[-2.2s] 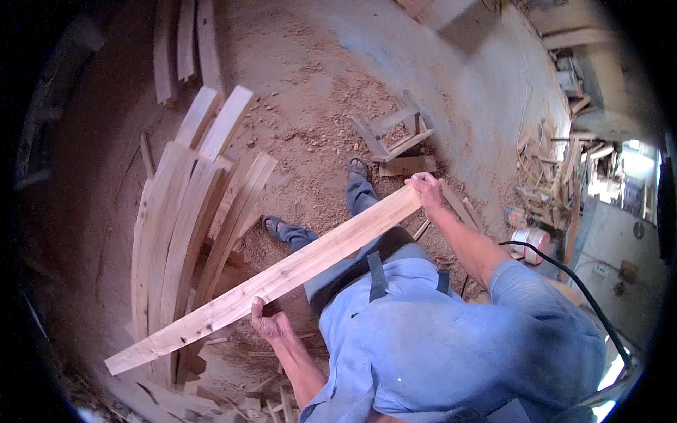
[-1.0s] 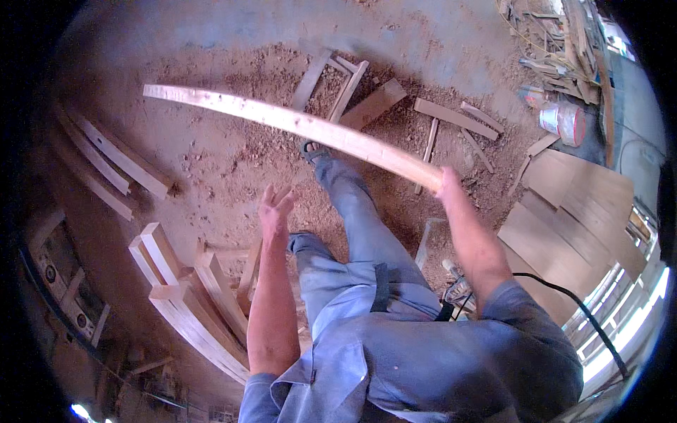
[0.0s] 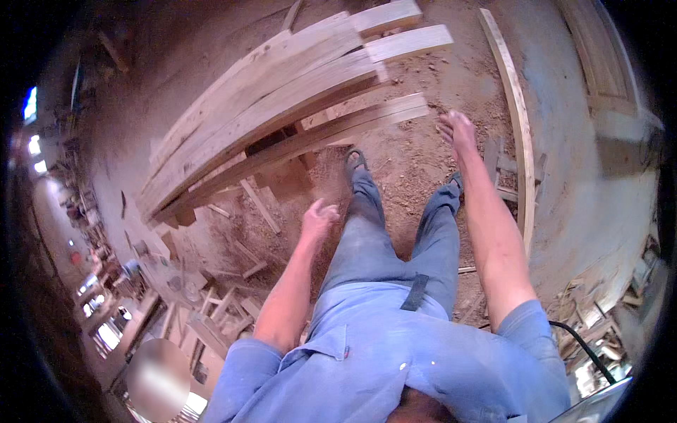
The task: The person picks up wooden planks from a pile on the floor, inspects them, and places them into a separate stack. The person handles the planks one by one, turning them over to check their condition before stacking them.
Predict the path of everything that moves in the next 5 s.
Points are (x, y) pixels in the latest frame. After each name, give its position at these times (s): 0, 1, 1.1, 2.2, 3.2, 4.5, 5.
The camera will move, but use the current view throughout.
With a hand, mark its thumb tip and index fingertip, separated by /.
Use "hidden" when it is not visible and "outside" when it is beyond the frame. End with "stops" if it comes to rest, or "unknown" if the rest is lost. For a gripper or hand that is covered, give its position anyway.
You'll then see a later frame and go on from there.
pale curved wooden plank: (296, 145) (324, 226) (329, 225) (484, 155) (495, 148) (510, 107) (510, 107)
thick curved wooden plank: (264, 118) (264, 118) (264, 118) (264, 118) (264, 118) (254, 140) (275, 171)
left hand: (335, 209)/(324, 199) (268, 226)/(283, 220) (271, 226)/(287, 220) (502, 157)/(499, 158) (409, 204)/(393, 189) (243, 151)/(246, 158) (231, 196)/(246, 191)
right hand: (454, 113)/(451, 114) (474, 213)/(471, 213) (479, 214)/(475, 215) (472, 335)/(469, 329) (499, 274)/(497, 272) (382, 97)/(388, 108) (459, 170)/(456, 174)

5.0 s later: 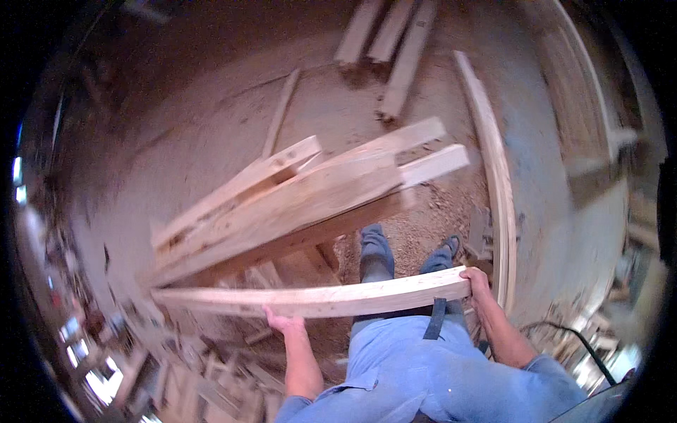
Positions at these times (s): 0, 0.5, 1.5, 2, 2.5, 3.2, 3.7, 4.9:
thick curved wooden plank: (323, 300) (364, 302) (475, 231) (476, 228) (485, 212) (506, 184) stops
left hand: (265, 307)/(274, 297) (307, 311)/(315, 293) (530, 217)/(522, 215) (507, 271)/(494, 258) (557, 355)/(542, 348) (463, 342)/(458, 319) (301, 268)/(290, 263) (237, 220)/(239, 225)
right hand: (464, 271)/(460, 273) (501, 280)/(498, 280) (493, 374)/(488, 370) (502, 327)/(495, 328) (515, 316)/(512, 317) (489, 245)/(486, 243) (378, 166)/(382, 133) (376, 177)/(387, 169)

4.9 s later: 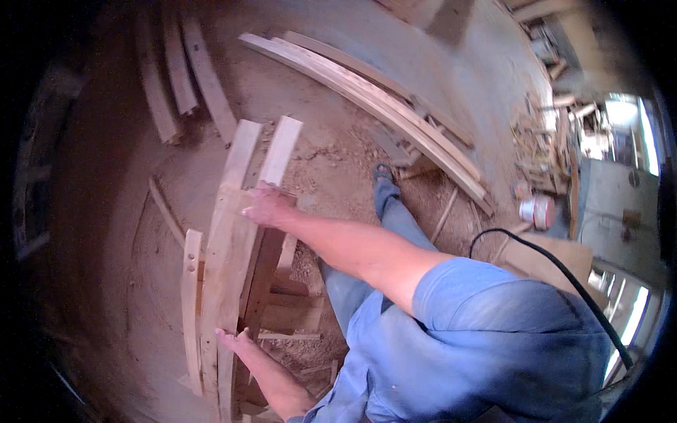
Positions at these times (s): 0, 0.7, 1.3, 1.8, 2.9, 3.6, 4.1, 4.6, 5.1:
pale curved wooden plank: (376, 111) (376, 111) (374, 144) (373, 143) (347, 113) (242, 121) (210, 280) (263, 328) (299, 346)
left hand: (212, 331)/(220, 330) (233, 288)/(242, 292) (422, 190)/(401, 182) (416, 196)/(389, 192) (329, 90)/(348, 85) (252, 168)/(296, 126) (266, 368)/(271, 344) (293, 401)/(282, 392) (299, 400)/(287, 389)
right hand: (245, 213)/(250, 195) (418, 207)/(420, 213) (474, 191)/(467, 195) (477, 206)/(472, 207) (524, 219)/(527, 210) (474, 160)/(473, 140) (424, 163)/(418, 135) (416, 165)/(404, 133) (423, 190)/(406, 163)

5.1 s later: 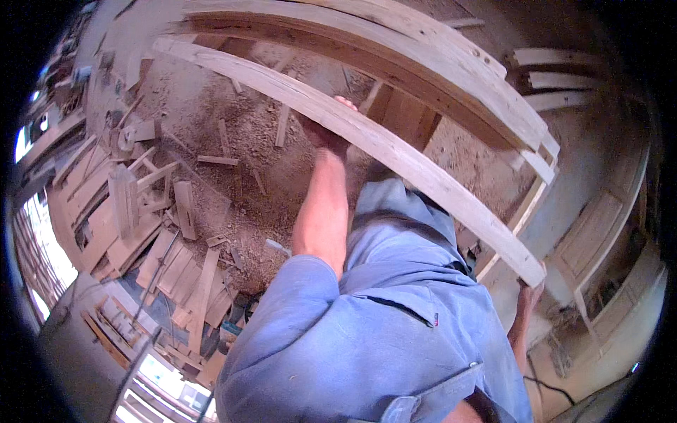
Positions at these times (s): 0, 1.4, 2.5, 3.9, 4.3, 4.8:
pale curved wooden plank: (354, 127) (392, 114) (440, 123) stops
smooth curved wooden plank: (391, 51) (391, 51) (391, 51) (463, 68) (462, 80) (469, 108)
left hand: (296, 108)/(335, 99) (346, 94)/(339, 98) (391, 121)/(388, 117) (389, 30)/(378, 36) (377, 27)/(371, 32) (359, 30)/(355, 38)
right hand: (526, 273)/(538, 262) (514, 214)/(510, 218) (489, 187)/(490, 181) (539, 144)/(531, 147) (531, 147)/(524, 149) (524, 153)/(524, 156)

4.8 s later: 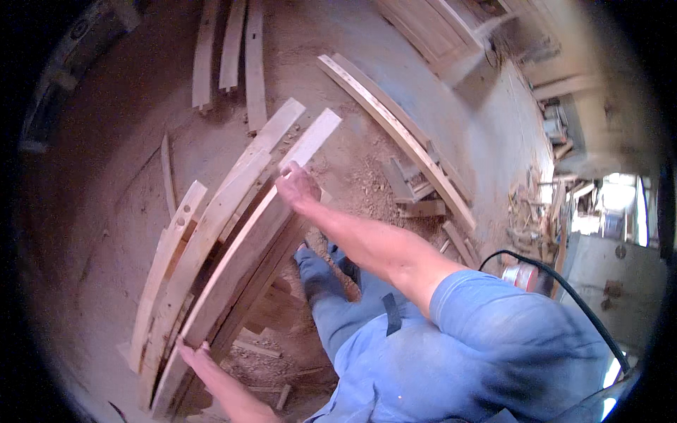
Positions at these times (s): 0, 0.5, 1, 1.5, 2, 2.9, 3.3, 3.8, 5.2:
smooth curved wooden plank: (233, 270) (304, 297) (308, 268) (386, 175) (404, 187) (362, 114) stops
knotty curved wooden plank: (199, 252) (199, 252) (199, 252) (199, 252) (199, 252) (199, 252) (199, 252) (199, 276) (320, 223)
left hand: (176, 335)/(183, 333) (247, 350)/(250, 344) (302, 270)/(292, 263) (424, 176)/(416, 177) (431, 182)/(413, 181) (396, 251)/(378, 243) (305, 311)/(293, 313) (283, 330)/(278, 330) (346, 234)/(343, 218)
right hand: (282, 181)/(289, 171) (398, 214)/(398, 210) (449, 233)/(442, 231) (496, 273)/(489, 273) (477, 262)/(469, 263) (441, 197)/(436, 195) (292, 145)/(295, 155) (265, 140)/(268, 145) (478, 286)/(471, 274)

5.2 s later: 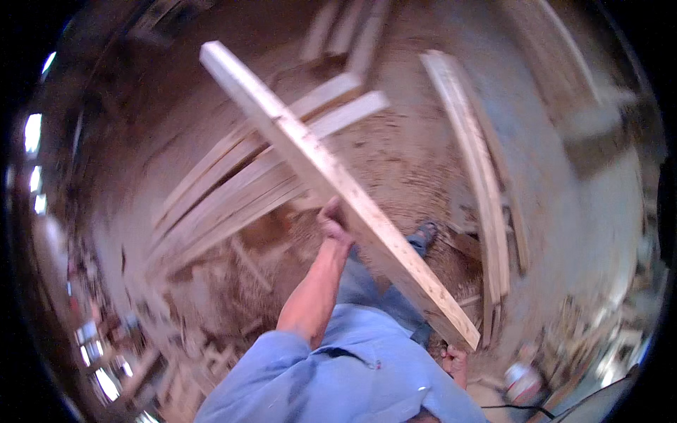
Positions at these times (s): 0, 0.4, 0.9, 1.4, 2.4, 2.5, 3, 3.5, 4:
pale curved wooden plank: (243, 219) (243, 219) (243, 219) (243, 219) (243, 219) (243, 219) (241, 227) (221, 243) (222, 250)
knotty curved wooden plank: (338, 190) (435, 196) (470, 215) (461, 106) (461, 106) (461, 106) (461, 106) (461, 106) hidden
left hand: (334, 202)/(344, 190) (445, 213)/(447, 212) (472, 222)/(469, 227) (372, 220)/(361, 207) (268, 298)/(264, 295) (269, 287)/(266, 284) (278, 249)/(274, 246) (261, 267)/(260, 268) (251, 274)/(253, 276)
right hand: (449, 351)/(455, 336) (443, 371)/(442, 363) (450, 373)/(450, 367) (492, 310)/(491, 311) (408, 168)/(404, 149) (402, 157)/(402, 139) (377, 151)/(378, 151) (377, 157)/(381, 163) (364, 119)/(365, 128)

